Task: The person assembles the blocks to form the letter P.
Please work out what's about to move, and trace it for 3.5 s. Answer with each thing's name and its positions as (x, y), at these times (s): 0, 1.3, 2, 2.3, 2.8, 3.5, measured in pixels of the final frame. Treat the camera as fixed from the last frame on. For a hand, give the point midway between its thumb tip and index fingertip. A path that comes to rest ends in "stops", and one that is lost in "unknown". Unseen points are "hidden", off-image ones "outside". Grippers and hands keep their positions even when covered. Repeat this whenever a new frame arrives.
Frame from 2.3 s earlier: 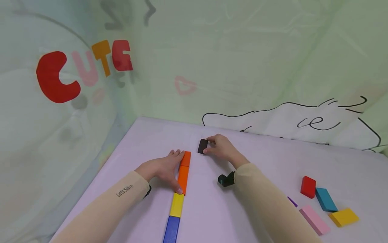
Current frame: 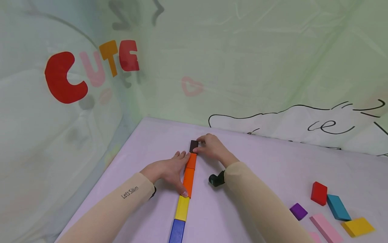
right hand: (205, 145) (205, 147) (205, 147) (205, 147) (208, 147) (262, 155)

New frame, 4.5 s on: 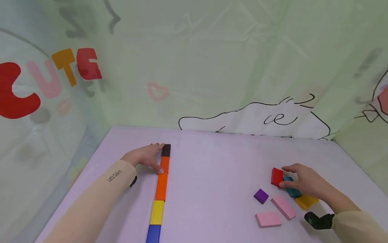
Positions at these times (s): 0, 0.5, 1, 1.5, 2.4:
red block: (277, 178) (274, 176) (262, 170) (261, 167) (239, 161)
right hand: (289, 177) (286, 176) (274, 170) (277, 172) (253, 163)

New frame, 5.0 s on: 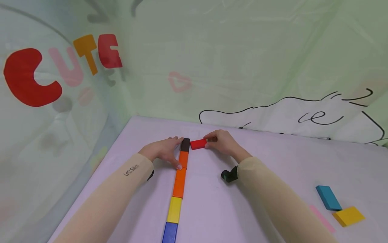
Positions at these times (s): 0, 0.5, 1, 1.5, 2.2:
right hand: (214, 142) (214, 142) (214, 142) (214, 142) (226, 145)

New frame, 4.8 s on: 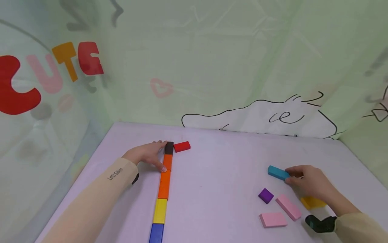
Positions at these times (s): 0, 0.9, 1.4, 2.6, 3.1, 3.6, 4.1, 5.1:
teal block: (279, 173) (242, 160) (215, 152) (199, 146) stops
right hand: (295, 175) (258, 163) (230, 153) (214, 148) stops

